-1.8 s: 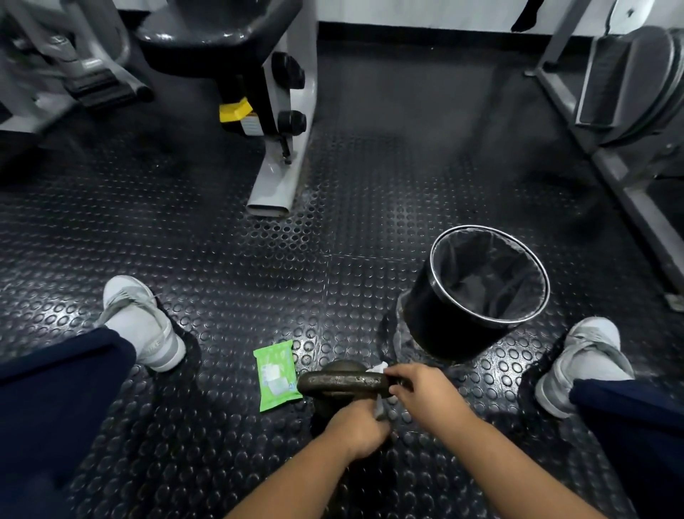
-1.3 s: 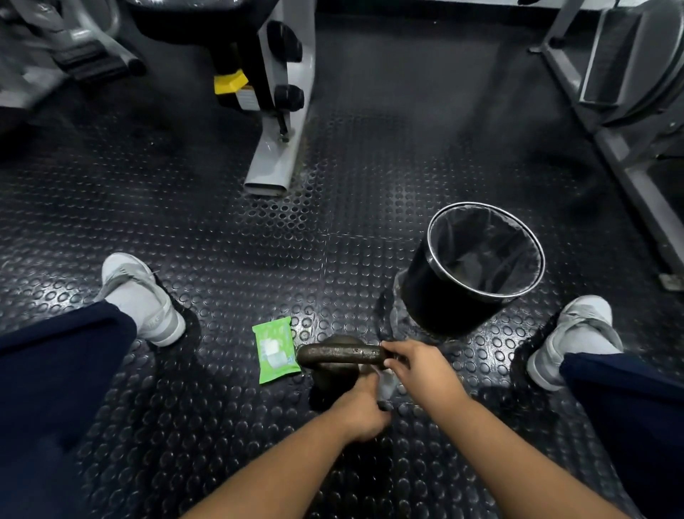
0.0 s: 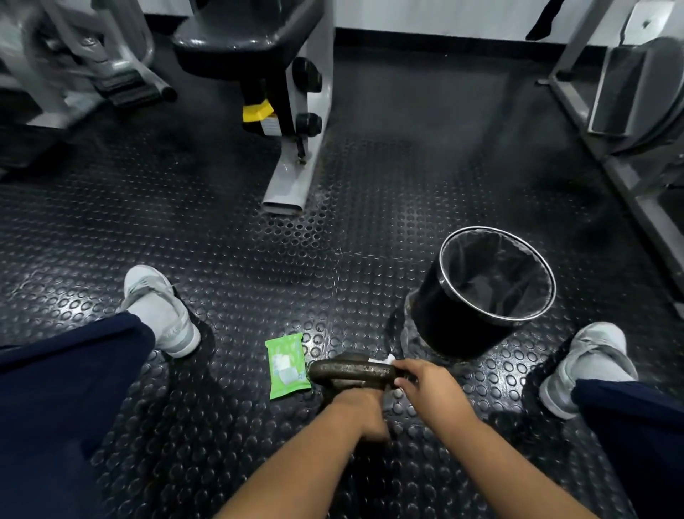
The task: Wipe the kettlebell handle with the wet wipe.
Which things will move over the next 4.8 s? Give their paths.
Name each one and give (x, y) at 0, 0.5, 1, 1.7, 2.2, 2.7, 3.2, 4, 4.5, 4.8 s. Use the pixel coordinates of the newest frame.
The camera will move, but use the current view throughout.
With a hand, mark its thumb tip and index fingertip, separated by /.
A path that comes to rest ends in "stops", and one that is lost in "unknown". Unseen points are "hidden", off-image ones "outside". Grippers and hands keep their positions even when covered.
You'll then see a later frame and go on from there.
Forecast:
white wet wipe: (385, 362) (386, 399) (387, 395) (388, 400) (388, 395) (391, 402) (385, 384) (351, 363) (375, 360) (354, 364)
dark metal kettlebell: (348, 377) (356, 386) (366, 384) (365, 387) (368, 386) (360, 431) (360, 431) (324, 406) (332, 394) (322, 405)
left hand: (398, 443)/(391, 413) (388, 442)/(382, 398) (398, 440)/(384, 399) (401, 428)/(392, 401) (399, 427)/(389, 399) (386, 393)/(396, 398) (372, 377)/(373, 383) (317, 376)/(319, 372) (323, 376)/(323, 361) (325, 373)/(321, 370)
right hand: (398, 379)/(393, 360) (399, 379)/(393, 362) (398, 381)/(392, 364) (399, 380)/(392, 365) (398, 379)/(392, 364) (393, 382)/(390, 406) (400, 377)/(400, 377) (311, 408)/(339, 353) (333, 394)/(373, 347) (318, 421)/(343, 363)

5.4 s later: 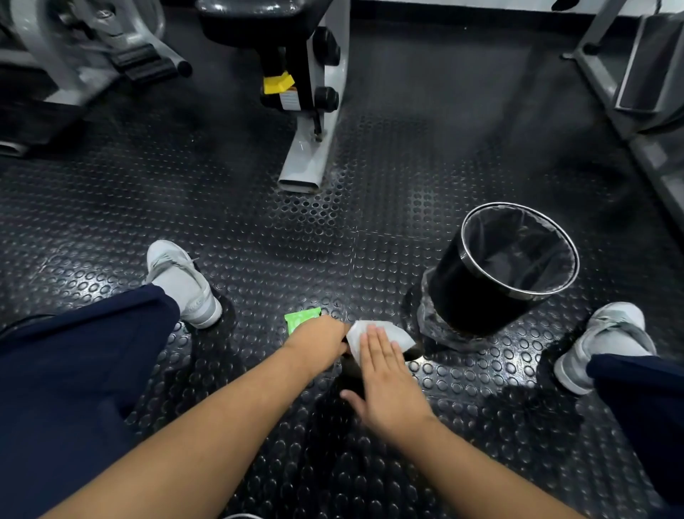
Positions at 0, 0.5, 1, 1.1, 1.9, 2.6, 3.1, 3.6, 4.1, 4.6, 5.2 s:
white wet wipe: (377, 335) (374, 334) (376, 329) (375, 332) (374, 332) (393, 339) (392, 337) (378, 337) (377, 332) (400, 334) (381, 331)
dark metal kettlebell: (354, 364) (368, 358) (370, 357) (368, 360) (372, 360) (371, 359) (371, 356) (365, 359) (366, 360) (377, 355) (369, 356)
right hand: (343, 385)/(366, 331) (330, 390)/(355, 328) (333, 375)/(367, 320) (329, 386)/(358, 326) (336, 381)/(364, 322) (354, 391)/(387, 335) (358, 392)/(385, 339) (341, 390)/(365, 331) (333, 384)/(365, 324) (354, 373)/(393, 321) (338, 372)/(373, 315)

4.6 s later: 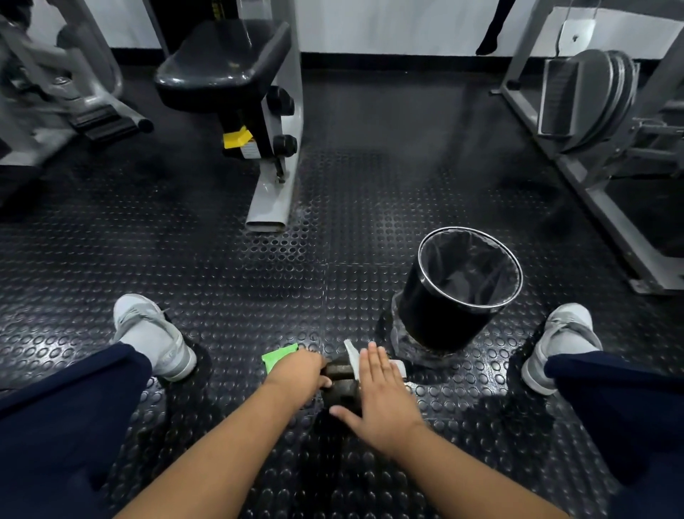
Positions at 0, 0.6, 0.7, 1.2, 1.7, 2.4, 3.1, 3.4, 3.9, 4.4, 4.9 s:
white wet wipe: (371, 362) (353, 360) (346, 361) (346, 360) (355, 361) (344, 363) (359, 363) (352, 356) (345, 356) (337, 355) (329, 355)
dark metal kettlebell: (343, 386) (337, 389) (332, 394) (330, 391) (336, 388) (334, 390) (339, 392) (345, 389) stops
left hand: (327, 377)/(317, 371) (323, 379)/(315, 372) (313, 376)/(311, 375) (313, 375)/(312, 375) (321, 378)/(315, 372) (312, 375)/(311, 373) (323, 377)/(314, 370) (326, 379)/(318, 373) (326, 379)/(318, 371) (323, 384)/(314, 376) (318, 380)/(315, 371)
right hand: (331, 407)/(364, 349) (315, 407)/(344, 346) (309, 423)/(333, 356) (305, 411)/(333, 352) (319, 405)/(346, 346) (307, 425)/(331, 363) (337, 424)/(352, 365) (340, 364)/(362, 360) (336, 338)/(361, 368) (336, 338)/(362, 372) (325, 339)/(342, 367)

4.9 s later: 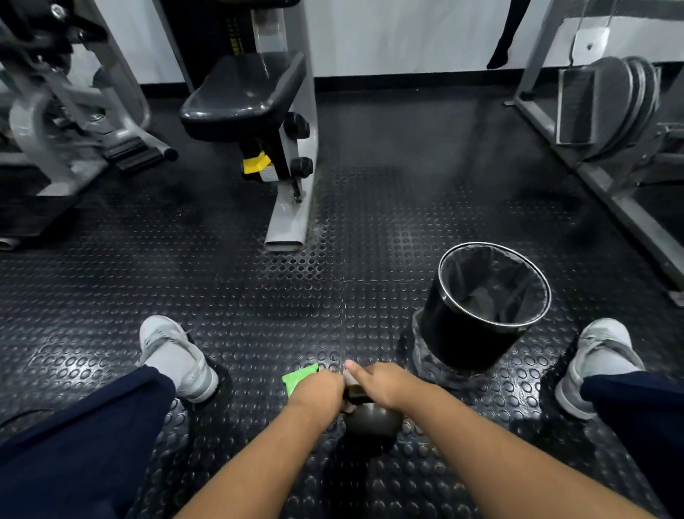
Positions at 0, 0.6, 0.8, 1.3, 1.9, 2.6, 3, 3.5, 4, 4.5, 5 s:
white wet wipe: (353, 378) hidden hidden hidden (372, 375) hidden hidden hidden hidden hidden hidden
right hand: (348, 362)/(366, 390) (341, 363)/(361, 394) (354, 363)/(380, 375) (361, 364)/(386, 378) (360, 366)/(377, 392) (335, 359)/(353, 393) (349, 361)/(372, 387) (355, 366)/(381, 389) (371, 364)/(399, 386) (372, 363)/(397, 377) (372, 367)/(393, 385)

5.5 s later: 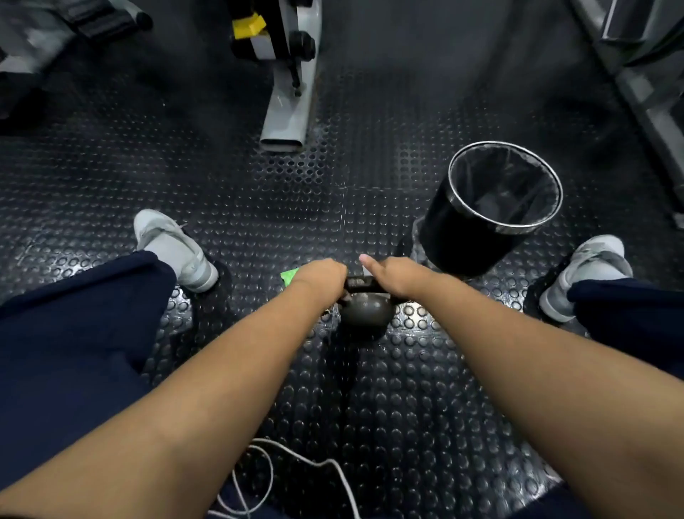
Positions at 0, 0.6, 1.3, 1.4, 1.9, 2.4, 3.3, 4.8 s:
white wet wipe: (369, 273) (364, 273) (359, 274) (369, 270) (369, 269) (392, 320) (356, 288) (363, 291)
left hand: (345, 296)/(335, 286) (341, 294)/(339, 282) (347, 295)/(341, 278) (347, 294)/(335, 277) (347, 296)/(334, 279) (348, 294)/(333, 279) (330, 280)/(334, 273) (330, 282)/(334, 277)
right hand: (360, 256)/(381, 277) (334, 249)/(360, 281) (343, 248)/(366, 281) (357, 250)/(383, 273) (369, 269)/(383, 284) (407, 310)/(400, 313) (362, 263)/(358, 264) (384, 232)/(365, 258)

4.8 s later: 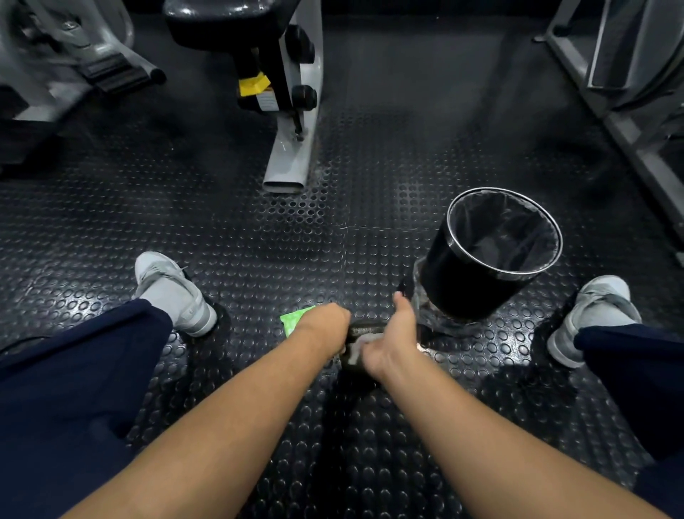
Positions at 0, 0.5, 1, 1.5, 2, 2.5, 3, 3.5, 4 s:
white wet wipe: (363, 345) (368, 343) (370, 341) (383, 341) (384, 339) (377, 341) (370, 342) (365, 332) (356, 337)
dark metal kettlebell: (359, 349) (360, 348) (360, 346) (363, 348) (364, 348) (364, 347) (362, 344) (370, 336) (367, 337)
right hand: (384, 284)/(366, 309) (393, 287)/(370, 306) (394, 291)/(370, 308) (404, 292)/(378, 309) (408, 295)/(385, 306) (405, 283)/(373, 298) (400, 286)/(364, 301) (409, 307)/(371, 314) (399, 308)/(359, 316)

